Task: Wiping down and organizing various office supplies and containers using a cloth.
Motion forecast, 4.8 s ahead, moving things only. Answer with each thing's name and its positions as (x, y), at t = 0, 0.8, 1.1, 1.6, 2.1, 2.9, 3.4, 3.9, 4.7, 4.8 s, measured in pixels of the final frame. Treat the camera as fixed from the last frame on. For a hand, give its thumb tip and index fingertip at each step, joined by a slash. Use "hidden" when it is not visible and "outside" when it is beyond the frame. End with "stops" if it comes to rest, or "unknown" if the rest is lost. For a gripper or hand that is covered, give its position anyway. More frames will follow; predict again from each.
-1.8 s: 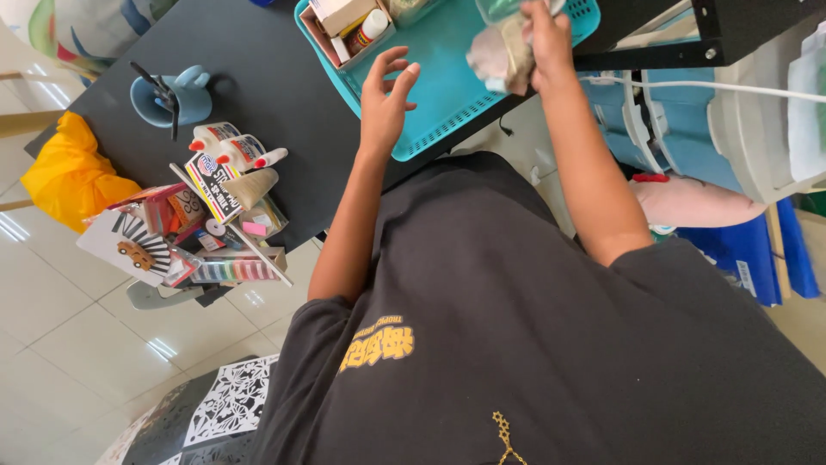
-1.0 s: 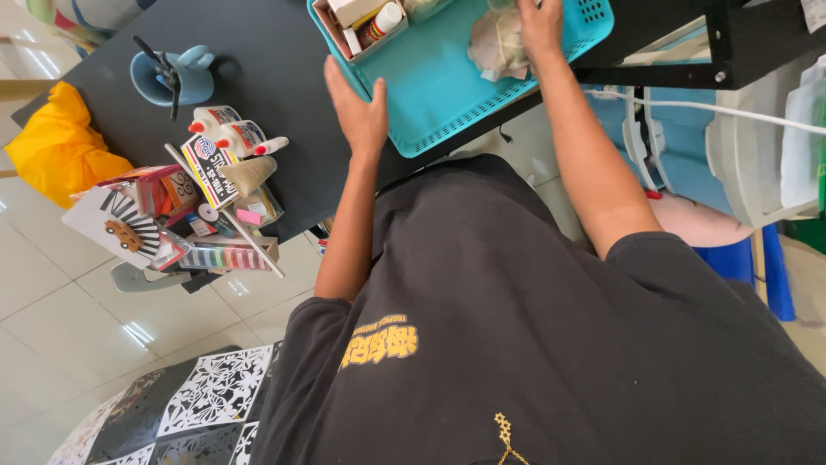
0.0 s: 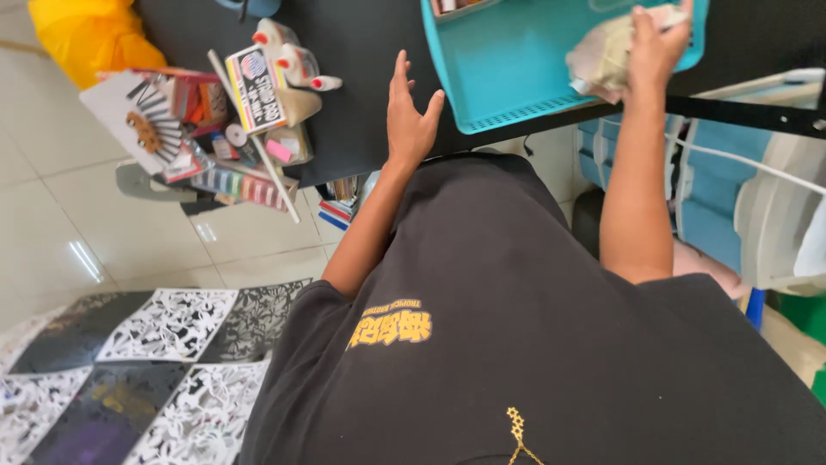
round patchwork cloth: (603, 58) (344, 91) (346, 85) (348, 88) (353, 84) (353, 84) (353, 84) (363, 85) (380, 87) (389, 81)
bunch of pin packets and hairpin cards: (139, 121) (139, 121) (121, 118) (115, 116) (94, 127) (397, 90) (358, 102) (353, 95) (319, 105) (318, 103)
small wooden toy car: (142, 130) hidden hidden (63, 115) (14, 125) (289, 95) hidden hidden hidden hidden
left hand: (438, 93)/(398, 51) (80, 145)/(56, 144) (91, 112)/(51, 121) (75, 109)/(58, 105) (41, 129)/(11, 106) (312, 107)/(292, 88) (311, 95)/(324, 90) (310, 96)/(307, 88) (291, 101)/(289, 86) (289, 103)/(288, 85)
right hand: (639, 11)/outside (326, 115)/(318, 62) (334, 131)/(327, 78) (330, 131)/(327, 81) (296, 132)/(293, 90) (372, 103)/(375, 87) (357, 120)/(357, 108) (352, 95)/(355, 78) (380, 122)/(368, 86) (388, 112)/(391, 86)

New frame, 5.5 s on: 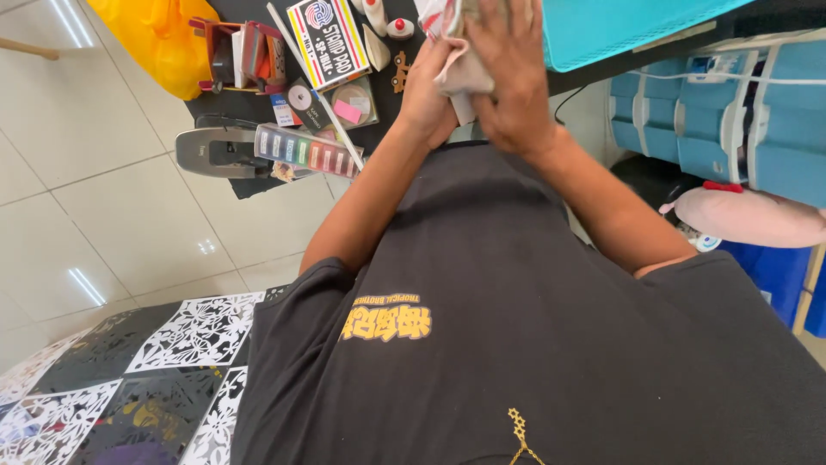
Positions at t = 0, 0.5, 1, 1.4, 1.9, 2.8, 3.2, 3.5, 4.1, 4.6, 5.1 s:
round patchwork cloth: (462, 65) (594, 38) (542, 86) (537, 84) (537, 76) (487, 58) (481, 56) (527, 23) (560, 23) (580, 8) (542, 19)
bunch of pin packets and hairpin cards: (436, 21) (475, 44) (478, 38) (480, 31) (481, 20) (487, 10) (465, 8) (484, 43) (495, 34) (495, 29) (509, 39)
left hand: (448, 30)/(470, 11) (432, 1)/outside outside outside outside (497, 50)/(504, 20) (471, 37)/(479, 15) (491, 48)/(497, 33) (492, 40)/(492, 25) (460, 18)/(477, 15) (482, 22)/(501, 27)
right hand: (471, 90)/(464, 36) (616, 44)/(617, 9) (538, 69)/(535, 64) (540, 67)/(527, 44) (538, 63)/(536, 44) (514, 72)/(494, 29) (485, 90)/(484, 37) (513, 44)/outside (526, 46)/(520, 25) (537, 28)/(537, 14) (524, 38)/(528, 26)

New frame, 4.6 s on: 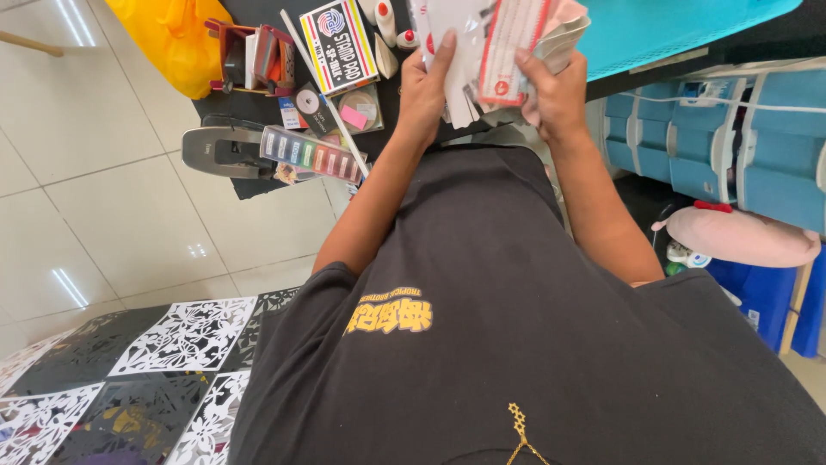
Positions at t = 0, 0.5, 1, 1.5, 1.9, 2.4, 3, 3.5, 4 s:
round patchwork cloth: (563, 36) (526, 45) (489, 53) (471, 80) (507, 38) (535, 38) (516, 43) (534, 67) (482, 100)
bunch of pin packets and hairpin cards: (480, 52) (493, 62) (453, 20) (467, 22) (460, 31) (480, 61) (467, 53) (457, 52) (464, 37)
left hand: (447, 40)/(464, 37) (467, 45)/(485, 51) (459, 42)/(474, 43) (436, 19)/(466, 28) (469, 39)/(483, 41) (467, 36)/(487, 39) (448, 32)/(471, 35) (442, 28)/(465, 31) (434, 25)/(454, 31)
right hand: (519, 53)/(519, 40) (507, 62)/(511, 51) (473, 80)/(484, 24) (452, 104)/(447, 70) (494, 53)/(503, 22) (516, 43)/(516, 22) (499, 44)/(499, 22) (551, 67)/(542, 58) (469, 129)/(458, 94)

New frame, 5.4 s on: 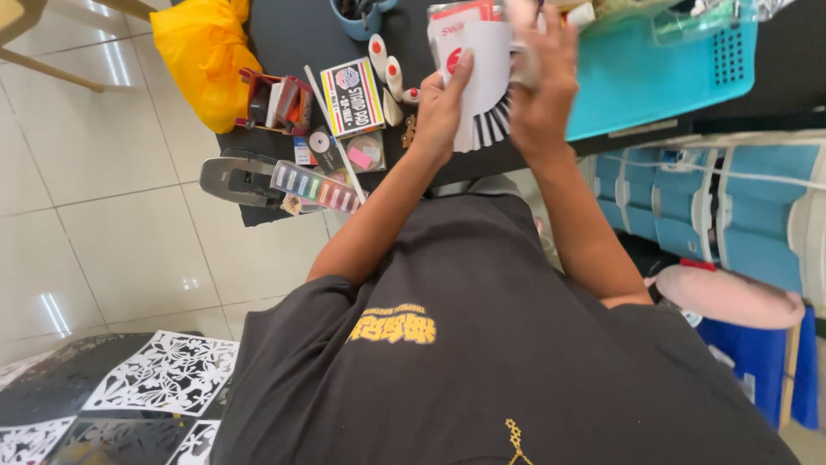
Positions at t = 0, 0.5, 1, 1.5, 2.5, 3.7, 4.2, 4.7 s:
round patchwork cloth: (524, 45) (515, 139) (525, 112) (492, 132) (517, 84) (520, 111) (556, 125) (601, 166)
bunch of pin packets and hairpin cards: (472, 72) (470, 59) (483, 63) (475, 68) (475, 114) (471, 89) (497, 109) (515, 98)
left hand: (463, 59)/(482, 65) (448, 48)/(465, 52) (480, 65)/(500, 73) (464, 83)/(477, 77) (464, 93)/(481, 96) (466, 95)/(485, 101) (472, 95)/(490, 95) (494, 91)/(511, 97)
right hand: (512, 67)/(516, 31) (536, 107)/(528, 95) (523, 103)/(539, 100) (503, 109)/(502, 100) (507, 116)/(488, 93) (498, 152)/(483, 125) (550, 133)/(538, 114) (597, 122)/(598, 122)

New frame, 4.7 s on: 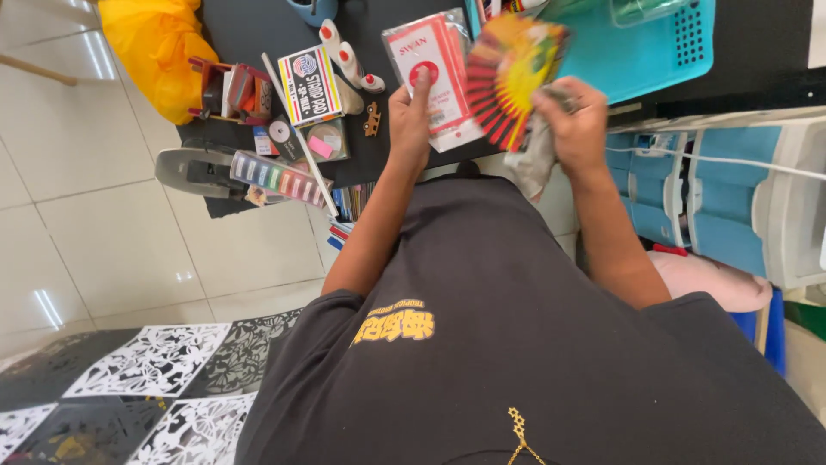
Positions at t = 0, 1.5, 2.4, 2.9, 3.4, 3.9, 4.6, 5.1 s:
round patchwork cloth: (537, 149) (482, 60) (510, 29) (524, 135) (514, 123) (469, 155) (495, 117) (516, 111)
bunch of pin packets and hairpin cards: (445, 80) (466, 105) (523, 87) (491, 64) (497, 81) (512, 63) (506, 65) (497, 87)
left hand: (422, 74)/(443, 79) (463, 83)/(477, 84) (510, 60)/(530, 64) (470, 46)/(487, 54) (493, 82)/(499, 87) (487, 70)/(501, 76) (478, 63)/(504, 75) (464, 74)/(490, 82)
right hand: (529, 103)/(532, 103) (472, 78)/(476, 30) (541, 69)/(533, 14) (558, 89)/(558, 71) (534, 75)/(545, 60) (492, 118)/(501, 109) (511, 117)/(519, 70) (535, 110)/(540, 91)

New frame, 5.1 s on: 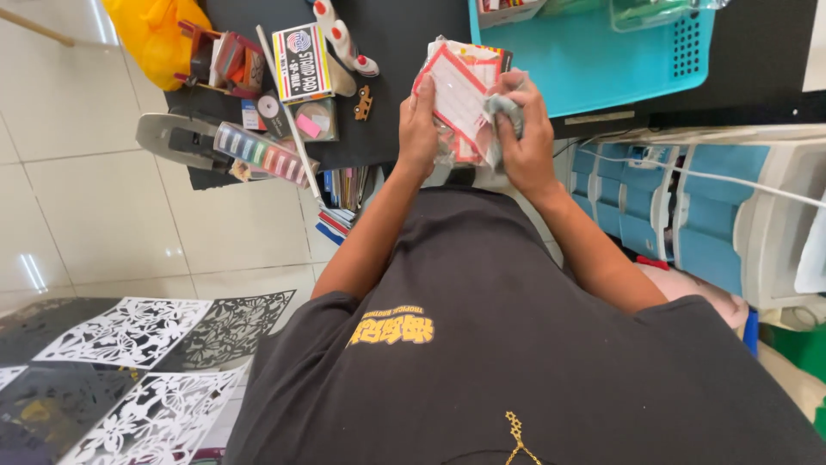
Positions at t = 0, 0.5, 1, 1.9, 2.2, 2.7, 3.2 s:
round patchwork cloth: (501, 119) (501, 100) (430, 131) (407, 127) stops
bunch of pin packets and hairpin cards: (460, 96) (381, 70) (344, 56) (556, 103) (631, 92) (741, 83) (746, 44)
clear green plastic container: (652, 13) (652, 13) (652, 13) (652, 13) (652, 13) (652, 13) (702, 26)
left hand: (426, 79)/(454, 90) (363, 61)/(377, 49) (333, 48)/(332, 36) (551, 96)/(544, 68) (625, 83)/(616, 77) (666, 65)/(654, 58) (662, 62)/(674, 53)
right hand: (492, 122)/(495, 104) (460, 99)/(477, 80) (393, 122)/(389, 89) (561, 108)/(578, 92) (632, 105)/(650, 91) (732, 112)/(744, 109) (736, 75)/(754, 65)

